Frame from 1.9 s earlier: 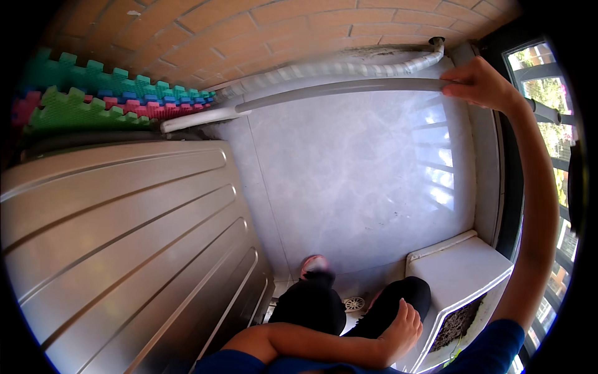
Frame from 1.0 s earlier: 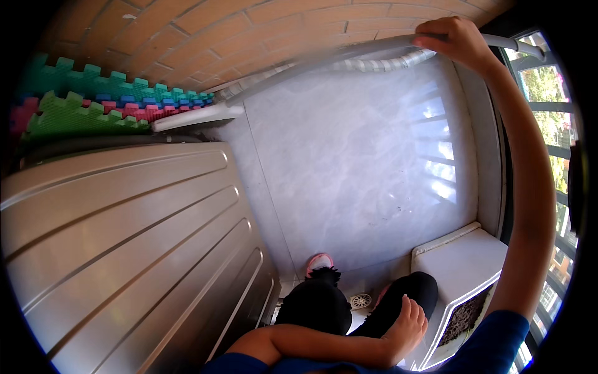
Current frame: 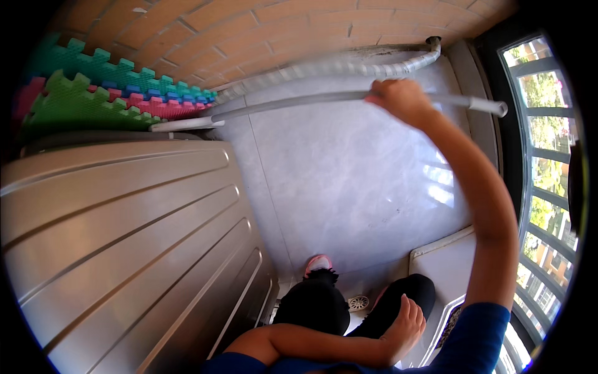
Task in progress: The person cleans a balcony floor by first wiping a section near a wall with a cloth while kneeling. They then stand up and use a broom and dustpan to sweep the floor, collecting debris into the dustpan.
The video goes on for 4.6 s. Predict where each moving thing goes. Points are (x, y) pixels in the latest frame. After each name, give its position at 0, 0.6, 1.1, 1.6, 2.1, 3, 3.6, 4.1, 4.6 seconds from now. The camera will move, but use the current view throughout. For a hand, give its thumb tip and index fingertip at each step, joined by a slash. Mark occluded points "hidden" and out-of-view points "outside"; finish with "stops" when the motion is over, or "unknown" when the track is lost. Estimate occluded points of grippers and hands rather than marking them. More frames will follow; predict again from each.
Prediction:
grey long-handled broom: (318, 98) (330, 110) (415, 137) (362, 184) (330, 203) (422, 236) (405, 260) (474, 215) (436, 173)
left hand: (412, 331)/(417, 312) (418, 336)/(423, 320) (417, 338)/(421, 325) (416, 339)/(420, 325) (408, 332)/(417, 317) (403, 365)/(412, 353) (392, 351)/(404, 335) (392, 342)/(403, 327) (378, 299)/(374, 270)
right hand: (367, 99)/(380, 92) (390, 125)/(399, 119) (494, 201)/(499, 187) (435, 247)/(426, 226) (377, 271)/(374, 242) (429, 310)/(437, 286) (418, 323)/(423, 297) (464, 249)/(470, 231) (420, 173)/(417, 178)

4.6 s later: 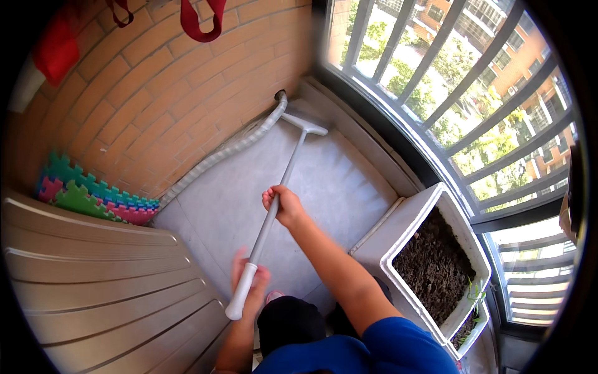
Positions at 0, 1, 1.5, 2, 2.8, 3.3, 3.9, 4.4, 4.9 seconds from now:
grey long-handled broom: (285, 180) (247, 148) (261, 143) (295, 168) (336, 205) (297, 178) (281, 167) (290, 198) (308, 183)
left hand: (261, 269)/(251, 252) (163, 205)/(168, 205) (181, 196)/(187, 198) (312, 266)/(306, 249) (387, 332)/(405, 326) (266, 234)/(262, 230) (200, 214)/(192, 209) (161, 320)/(154, 310) (231, 263)/(227, 261)
right hand: (273, 186)/(272, 190) (247, 147)/(236, 154) (260, 142)/(247, 150) (291, 169)/(289, 176) (345, 219)/(343, 223) (302, 156)/(300, 162) (276, 157)/(272, 161) (270, 199)/(260, 204) (295, 181)/(287, 186)

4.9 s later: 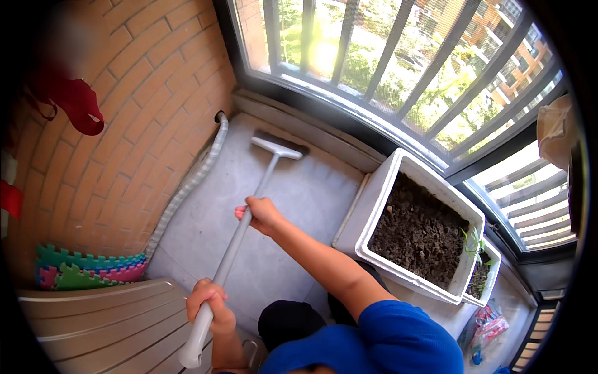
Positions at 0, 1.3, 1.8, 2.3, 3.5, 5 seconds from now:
grey long-handled broom: (255, 201) (291, 205) (269, 195) (208, 195) (250, 196) (241, 224)
left hand: (201, 297)/(198, 296) (366, 302)/(379, 289) (253, 279)/(249, 269) (176, 247)/(176, 247) (319, 287)/(314, 280) (318, 283)/(315, 278)
right hand: (249, 200)/(245, 206) (292, 217)/(290, 215) (260, 179)/(262, 175) (221, 171)/(220, 170) (261, 199)/(260, 193) (244, 223)/(243, 218)

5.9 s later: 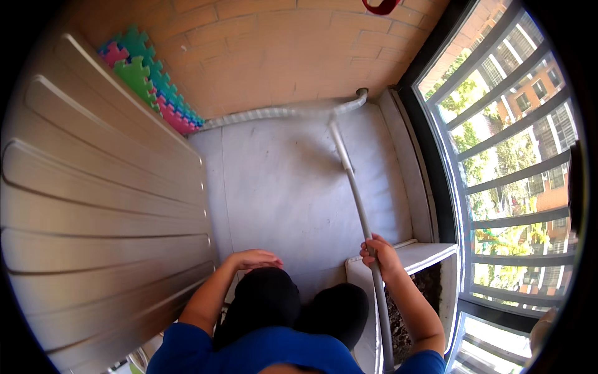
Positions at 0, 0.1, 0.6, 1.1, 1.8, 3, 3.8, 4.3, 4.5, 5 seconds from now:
grey long-handled broom: (363, 217) (369, 219) (376, 218) (358, 200) (312, 201) (296, 180) (325, 172) (322, 176) (324, 165) (334, 172)
white wrapped drain hose: (285, 111) (285, 111) (285, 111) (285, 111) (295, 116) (300, 118) (303, 119) stops
left hand: (276, 260)/(282, 263) (269, 273)/(275, 275) (280, 246)/(282, 251) (261, 130)/(260, 133) (261, 110)/(265, 117) (262, 111)/(265, 113) stops
right hand: (368, 241)/(367, 235) (374, 239)/(374, 234) (382, 232)/(377, 234) (361, 224)/(357, 229) (328, 233)/(327, 223) (306, 199)/(303, 193) (325, 192)/(324, 187) (325, 191)/(323, 186) (326, 183)/(325, 179) (335, 187)/(336, 184)

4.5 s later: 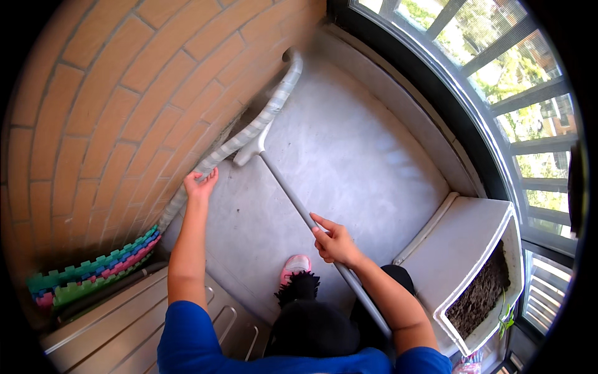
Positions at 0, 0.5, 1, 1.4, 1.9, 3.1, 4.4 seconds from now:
grey long-handled broom: (299, 206) (317, 204) (305, 204) (307, 209) (329, 187) (355, 226) (363, 170)
white wrapped drain hose: (245, 137) (245, 136) (245, 137) (246, 138) (247, 136) (261, 138) (240, 154)
left hand: (198, 172)/(204, 166) (199, 174)/(205, 167) (199, 174)/(205, 168) (200, 175)/(205, 169) (200, 172)/(206, 167) (239, 131)/(247, 118) (247, 210)/(250, 208)
right hand: (315, 232)/(312, 218) (330, 229)/(329, 215) (324, 233)/(321, 219) (324, 235)/(321, 219) (341, 217)/(340, 201) (377, 300)/(381, 281) (386, 227)/(388, 212)

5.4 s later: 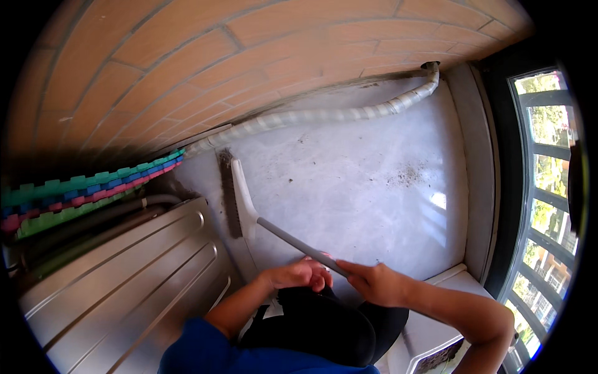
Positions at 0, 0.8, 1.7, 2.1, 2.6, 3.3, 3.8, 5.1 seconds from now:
grey long-handled broom: (304, 247) (287, 246) (331, 252) (317, 253) (281, 200) (370, 264) (353, 238) (363, 278)
left hand: (313, 278)/(332, 270) (291, 249)/(308, 248) (338, 252)/(352, 252) (320, 248)/(332, 246) (271, 195)/(283, 195) (400, 278)/(408, 285) (368, 243)/(367, 250) (271, 149)/(275, 150)
right hand: (352, 280)/(341, 263) (334, 272)/(321, 254) (387, 273)/(373, 263) (366, 258)/(347, 252) (317, 204)/(301, 197) (434, 315)/(426, 298) (397, 277)/(391, 261) (400, 340)/(404, 317)

